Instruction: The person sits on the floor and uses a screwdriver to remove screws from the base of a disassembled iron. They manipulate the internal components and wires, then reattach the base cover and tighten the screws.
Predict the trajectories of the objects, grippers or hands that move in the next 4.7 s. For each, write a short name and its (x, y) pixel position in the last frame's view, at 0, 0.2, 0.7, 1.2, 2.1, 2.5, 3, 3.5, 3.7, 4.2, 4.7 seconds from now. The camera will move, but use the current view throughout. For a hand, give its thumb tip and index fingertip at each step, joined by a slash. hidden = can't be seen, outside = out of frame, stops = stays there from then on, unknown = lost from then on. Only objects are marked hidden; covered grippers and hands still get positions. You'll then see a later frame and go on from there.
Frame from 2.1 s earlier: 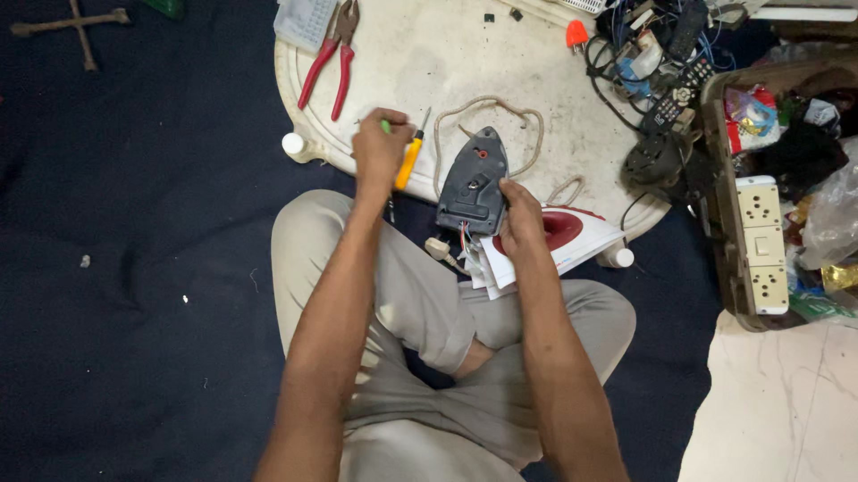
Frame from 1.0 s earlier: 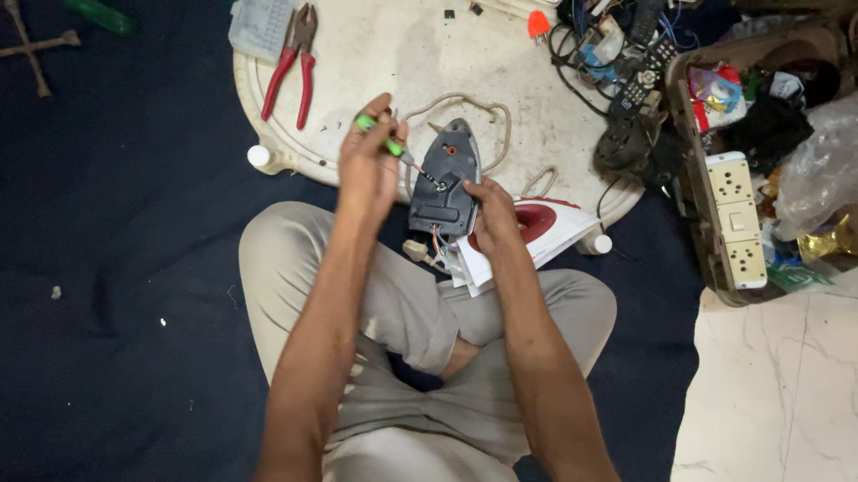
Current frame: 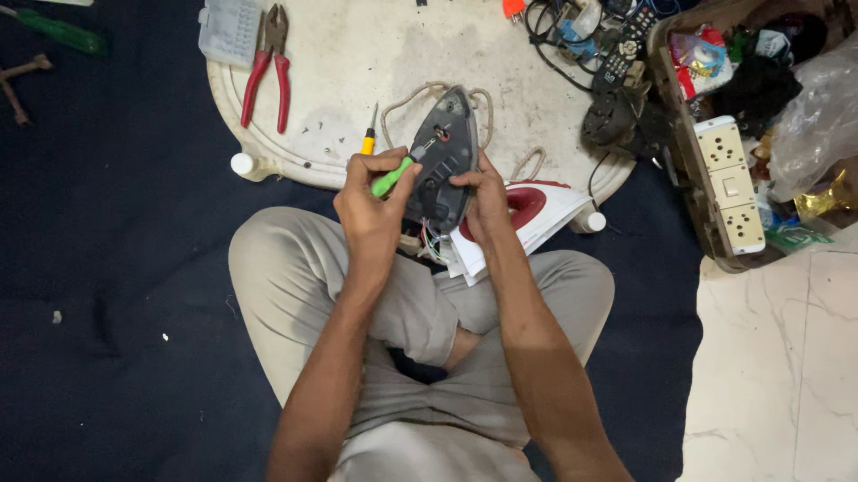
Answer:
small light-green screwdriver: (401, 171) (404, 170) (416, 165) (419, 170) (421, 169) (423, 168) (420, 169) (418, 169) (420, 165) (416, 168) (421, 160)
left hand: (415, 166)/(394, 162) (418, 166)/(397, 162) (421, 175)/(412, 157) (422, 180)/(414, 163) (422, 184)/(413, 155) (425, 184)/(415, 154) (422, 184)/(413, 154) (424, 178)/(410, 154) (422, 180)/(409, 155) (426, 168)/(407, 168) (424, 177)/(408, 176)
right hand: (456, 182)/(455, 142) (460, 181)/(452, 140) (459, 149)/(449, 139) (459, 137)/(467, 115) (451, 140)/(457, 118) (450, 140)/(457, 115) (447, 140)/(454, 116) (444, 142)/(452, 117) (443, 142)/(451, 115) (439, 143)/(447, 125) (438, 145)/(445, 125)

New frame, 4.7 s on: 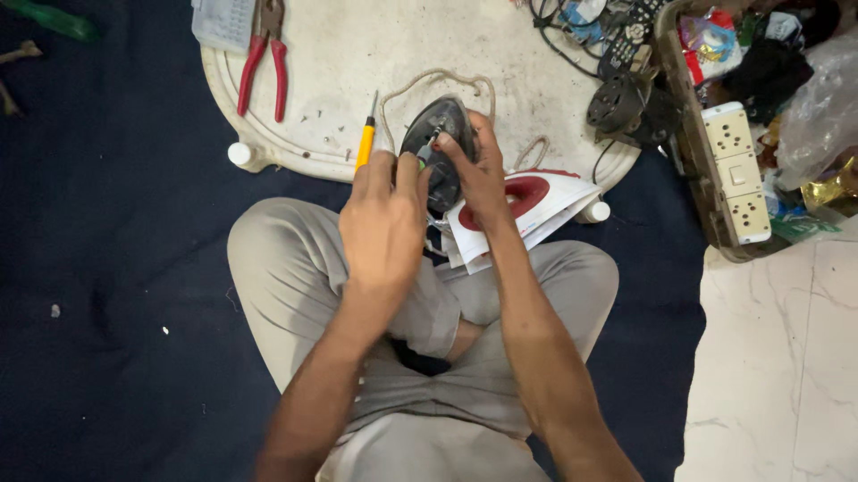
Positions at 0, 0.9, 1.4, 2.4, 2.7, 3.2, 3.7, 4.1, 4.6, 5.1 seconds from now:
small light-green screwdriver: (425, 154) hidden hidden (452, 117) (433, 113) (434, 122) (435, 131) (422, 137) (427, 140) (431, 144)
dark grey iron base: (442, 157) (438, 144) (443, 168) (421, 200) (419, 189) (428, 199) (423, 198) (425, 200) stops
left hand: (428, 171)/(412, 171) (429, 149)/(415, 168) (425, 158)/(422, 146) (462, 124)/(457, 108) (438, 127)/(443, 88) (437, 145)/(448, 107) (446, 135)/(438, 111) (439, 139)/(421, 124) (436, 134)/(441, 101) (443, 146)/(435, 128)
right hand: (442, 137)/(449, 116) (440, 140)/(446, 118) (441, 152)/(448, 127) (436, 159)/(439, 128) (428, 152)/(431, 132) (435, 156)/(440, 135) (430, 156)/(440, 134) (432, 157)/(436, 136) stops

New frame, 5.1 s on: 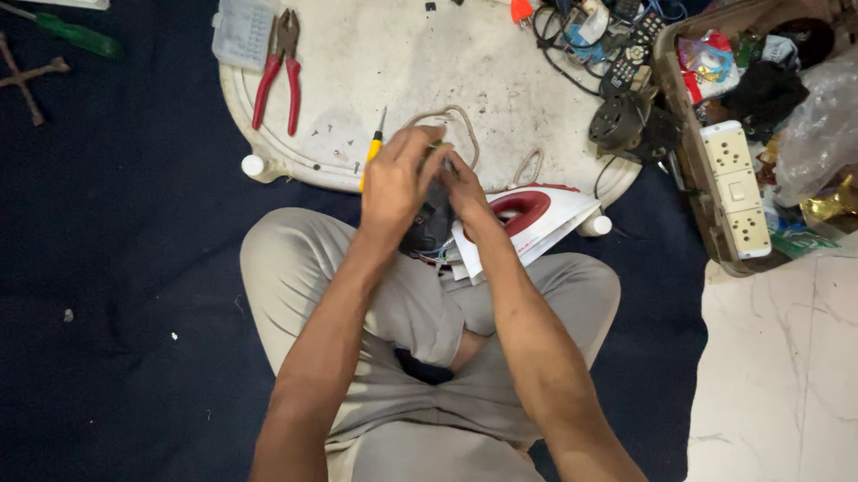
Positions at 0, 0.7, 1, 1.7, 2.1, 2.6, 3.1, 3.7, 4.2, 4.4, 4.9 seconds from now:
small light-green screwdriver: (434, 146) (440, 142) (419, 139) hidden hidden (447, 144) (432, 144) (413, 147) hidden hidden hidden
left hand: (446, 148)/(437, 131) (437, 155)/(442, 128) (436, 139)/(418, 121) (429, 147)/(427, 125) (440, 139)/(432, 126) (439, 153)/(450, 127) (439, 142)/(431, 125) (423, 148)/(412, 133) (427, 166)/(444, 129) (434, 162)/(439, 135) (439, 161)/(441, 133)

